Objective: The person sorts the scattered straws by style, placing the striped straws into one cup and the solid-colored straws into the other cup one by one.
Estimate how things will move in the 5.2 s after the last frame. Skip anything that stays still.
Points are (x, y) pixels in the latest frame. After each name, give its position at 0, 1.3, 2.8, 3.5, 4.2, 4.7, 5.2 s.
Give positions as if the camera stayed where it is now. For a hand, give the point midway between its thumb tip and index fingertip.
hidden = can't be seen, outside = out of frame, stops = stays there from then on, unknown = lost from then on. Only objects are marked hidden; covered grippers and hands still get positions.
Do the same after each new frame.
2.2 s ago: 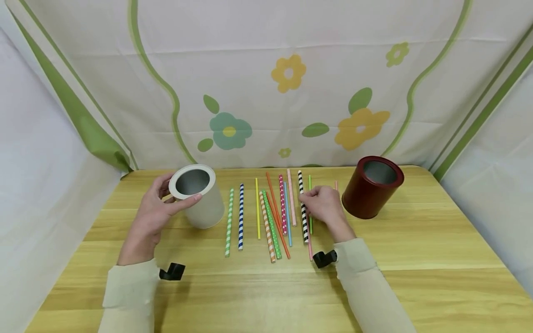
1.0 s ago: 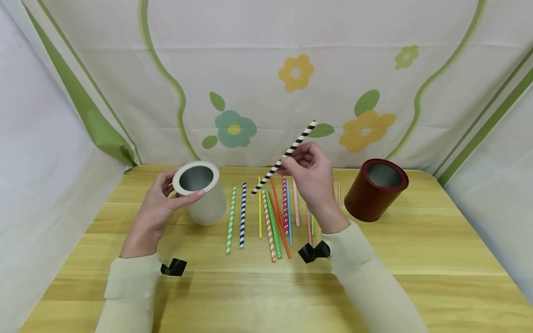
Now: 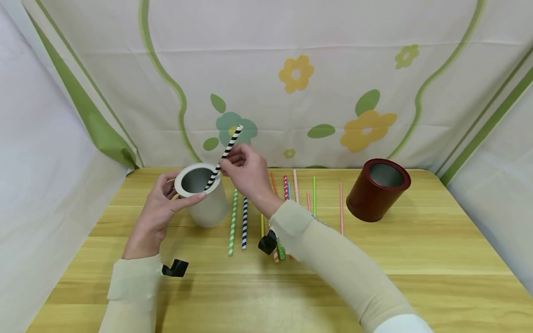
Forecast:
black and white striped straw: (222, 161) (216, 168) (212, 179) stops
pale pink patterned straw: (296, 188) (296, 188) (296, 188) (297, 194) (298, 198) stops
right hand: (221, 159) (215, 166) (217, 171) (256, 181) (291, 184) (295, 185) (295, 189)

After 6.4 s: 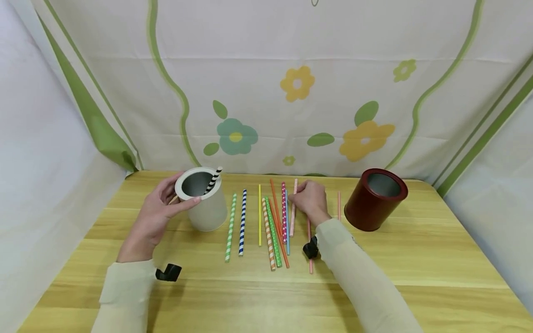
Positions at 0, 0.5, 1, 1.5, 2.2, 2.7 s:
pale pink patterned straw: (294, 207) (295, 207) (298, 196) (290, 184) (275, 182) (265, 176)
right hand: (293, 197) (294, 194) (299, 182) (297, 171) (285, 174) (276, 170)

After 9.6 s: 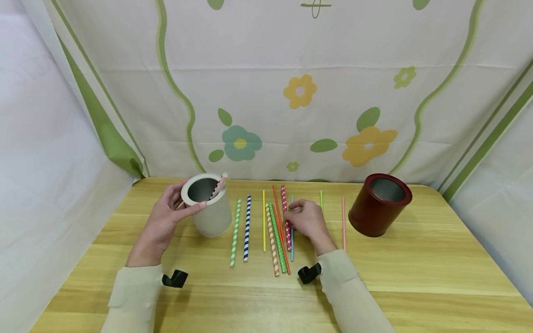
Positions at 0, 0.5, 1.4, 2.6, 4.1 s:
magenta straw with white dots: (286, 218) (287, 214) (290, 197) (244, 162) (223, 180)
right hand: (287, 212) (287, 209) (291, 194) (242, 164) (220, 181)

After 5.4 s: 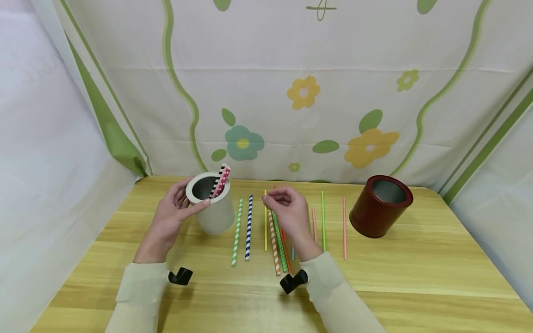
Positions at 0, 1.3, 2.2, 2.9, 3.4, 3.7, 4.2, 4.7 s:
green straw with white dots: (280, 239) (276, 237) (276, 238) (275, 239) (274, 240) (275, 235) (278, 227) (282, 219)
right hand: (266, 197) (273, 220) (272, 221) (271, 222) (268, 222) (272, 215) (280, 206) (285, 202)

